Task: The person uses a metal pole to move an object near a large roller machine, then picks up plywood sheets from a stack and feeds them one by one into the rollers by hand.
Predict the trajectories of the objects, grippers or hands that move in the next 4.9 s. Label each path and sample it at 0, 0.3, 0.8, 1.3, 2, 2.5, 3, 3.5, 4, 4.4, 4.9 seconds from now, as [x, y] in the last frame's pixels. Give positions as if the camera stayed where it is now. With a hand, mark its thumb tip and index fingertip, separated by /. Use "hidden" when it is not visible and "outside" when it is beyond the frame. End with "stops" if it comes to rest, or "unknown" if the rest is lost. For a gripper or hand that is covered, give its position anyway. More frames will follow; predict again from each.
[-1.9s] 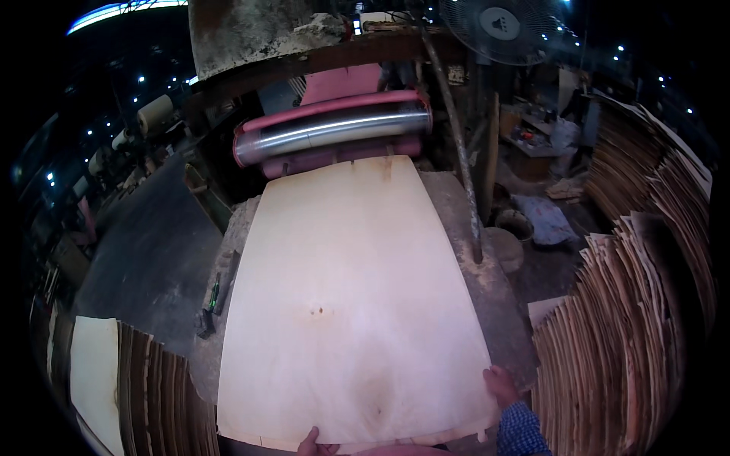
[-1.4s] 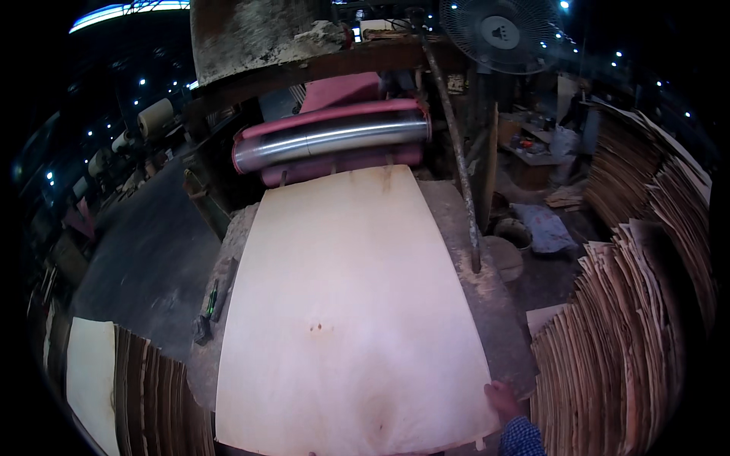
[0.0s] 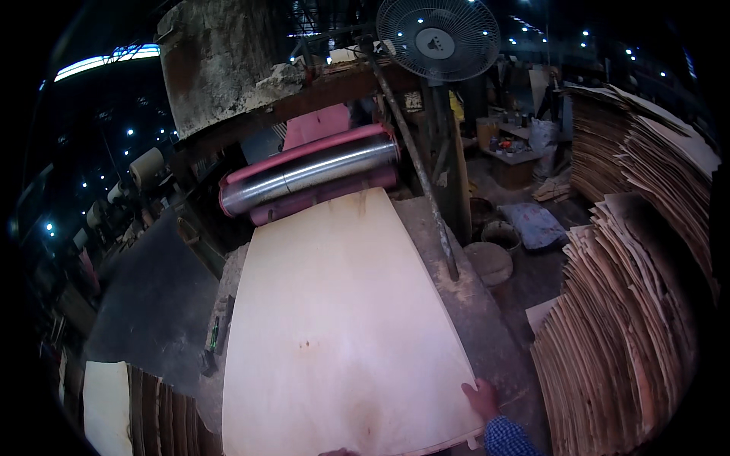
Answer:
long metal pole: [415, 158] [415, 158] [416, 181] [435, 168] [470, 211] [440, 215] [428, 216] [425, 216] [414, 220] [414, 221] [430, 223]
left hand: [342, 449]/outside [405, 394]/[413, 395] [397, 402]/[405, 411] [394, 356]/[405, 362] [444, 279]/[455, 280] [434, 241]/[431, 243] [420, 241]/[417, 245] [419, 239]/[416, 244] [409, 239]/[407, 245] [412, 240]/[408, 248] [425, 255]/[423, 260]
right hand: [463, 386]/[472, 387] [474, 388]/[482, 391] [449, 294]/[458, 282] [448, 297]/[443, 296] [511, 417]/[515, 415] [464, 387]/[476, 380] [462, 377]/[466, 371] [474, 367]/[479, 359] [452, 363]/[458, 361] [456, 363]/[462, 362] [479, 379]/[485, 369]

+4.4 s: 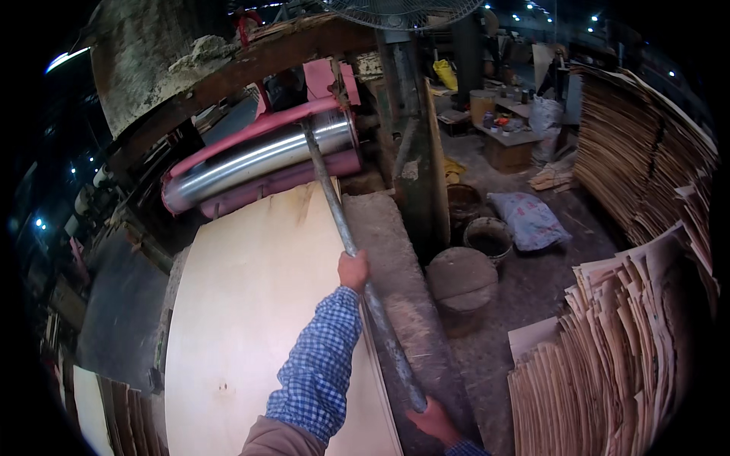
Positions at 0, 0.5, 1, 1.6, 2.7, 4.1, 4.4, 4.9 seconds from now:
long metal pole: [348, 243] [353, 265] [377, 282] [364, 269] [358, 246] [366, 283] [403, 310] [417, 333]
left hand: [364, 249]/[360, 257] [375, 277]/[373, 282] [394, 286]/[390, 290] [374, 277]/[368, 278] [376, 253]/[377, 260] [387, 290]/[388, 290] [415, 313]/[420, 318] [444, 378]/[450, 376]
right hand: [406, 412]/[415, 407] [421, 448]/[435, 431] outside/[427, 455] [414, 451]/outside [408, 409]/[424, 399] outside outside outside

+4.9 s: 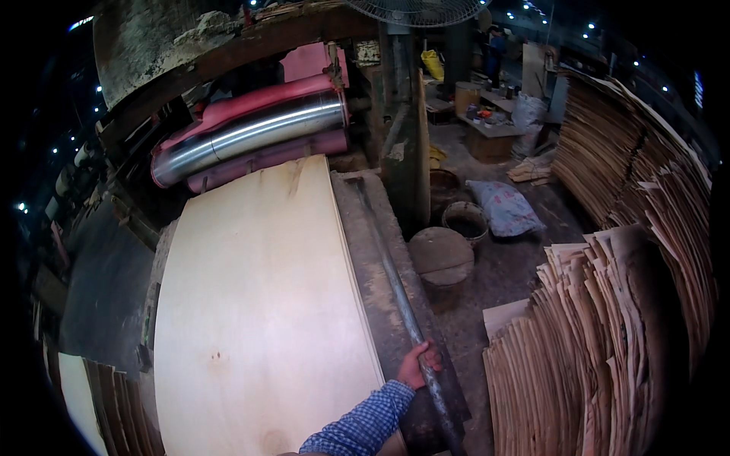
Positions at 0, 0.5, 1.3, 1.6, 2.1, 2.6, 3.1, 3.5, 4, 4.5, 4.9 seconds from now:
long metal pole: [401, 299] [399, 304] [363, 156] [368, 192] [452, 320] [492, 282] [489, 245] [468, 231] stops
left hand: [426, 344]/[431, 342] [443, 373]/[444, 377] [400, 255]/[396, 246] [415, 315]/[419, 306] [480, 351]/[481, 354] [498, 334]/[498, 336] [279, 415]/[269, 409] [300, 419]/[276, 410] [309, 429]/[302, 415] [270, 417]/[278, 416] [257, 411]/[267, 416]
right hand: [442, 454]/[447, 445] [453, 455]/[456, 449] [396, 348]/[404, 348] [413, 400]/[432, 390] outside [499, 374]/[500, 374] [502, 250]/[498, 256] [429, 327]/[427, 327] [376, 429]/[385, 410] [380, 426]/[403, 410] [429, 370]/[437, 360]

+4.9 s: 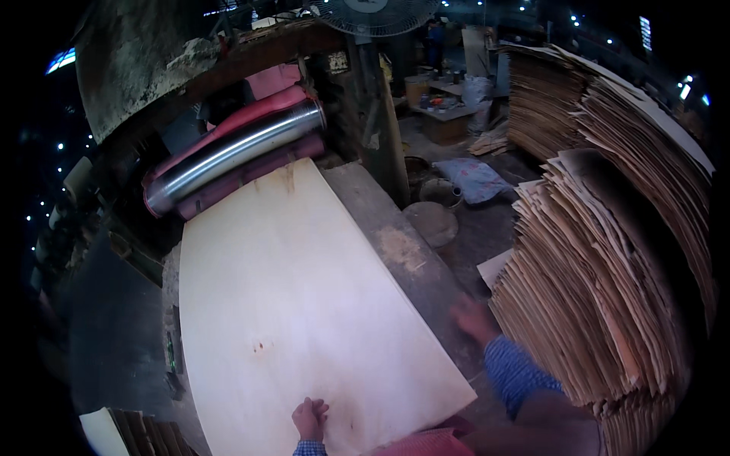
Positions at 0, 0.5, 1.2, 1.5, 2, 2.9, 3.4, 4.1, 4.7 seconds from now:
left hand: [306, 398]/[317, 402] [300, 410]/[312, 414] [309, 401]/[322, 404] [329, 455]/[347, 451] outside unknown
right hand: [452, 309]/[455, 300] [447, 188]/[448, 186] [431, 362]/[433, 343] [456, 369]/[465, 359] [275, 446]/[260, 439] outside unknown

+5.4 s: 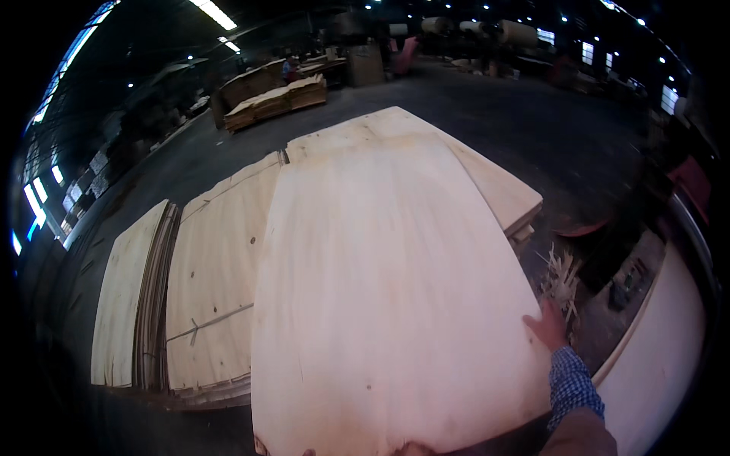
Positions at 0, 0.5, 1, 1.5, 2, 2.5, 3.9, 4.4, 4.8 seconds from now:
plywood sheet with dark edge knot: [382, 291] [385, 273] [371, 280] [390, 351] [361, 387] outside hidden hidden hidden
left hand: [305, 448]/[314, 447] [249, 404]/[251, 411] [267, 379]/[270, 388] [262, 427]/[258, 429] [247, 413]/[248, 411] [242, 423]/[235, 408] [588, 338]/[578, 332] [574, 453]/outside [577, 433]/[578, 436]
right hand: [523, 320]/[538, 302] [512, 301]/[509, 305] [513, 295]/[524, 297] [521, 379]/[528, 374] [521, 424]/[524, 411] outside/[541, 454] unknown

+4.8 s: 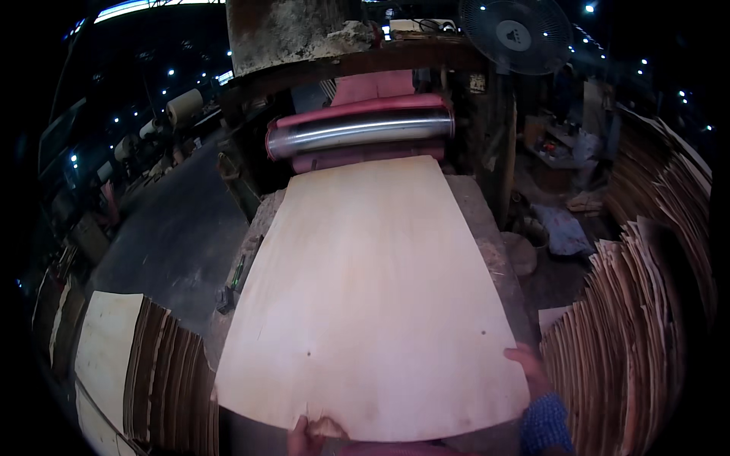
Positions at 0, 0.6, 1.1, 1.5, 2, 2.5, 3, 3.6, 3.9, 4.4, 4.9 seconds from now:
plywood sheet with dark edge knot: [371, 279] [352, 202] [366, 179] [366, 179] [366, 179] hidden hidden hidden hidden hidden hidden
plywood sheet with two splits: hidden [373, 345] [374, 292] [374, 278] [377, 288] [370, 276] [359, 241] [350, 231] [345, 210] [363, 175] [363, 175]
plywood sheet with one split: hidden hidden hidden hidden hidden hidden hidden [424, 421] [424, 421] [377, 299] [370, 282]
left hand: [301, 414]/[317, 412] [326, 286]/[332, 290] [325, 383]/[333, 382] [310, 417]/[322, 418] [321, 425]/[348, 433] [296, 427]/[314, 430] [307, 398]/[325, 401] [319, 397]/[336, 404] [299, 328]/[311, 333] [326, 335]/[334, 335] [309, 424]/[322, 426]
right hand: [509, 346]/[499, 339] [493, 383]/[504, 367] [503, 375]/[511, 367] [507, 358]/[514, 352] [527, 301]/[514, 297] [508, 351]/[496, 344] [527, 296]/[512, 292] [523, 278]/[514, 278] [504, 335]/[508, 325] [510, 373]/[521, 364] [506, 362]/[513, 355]

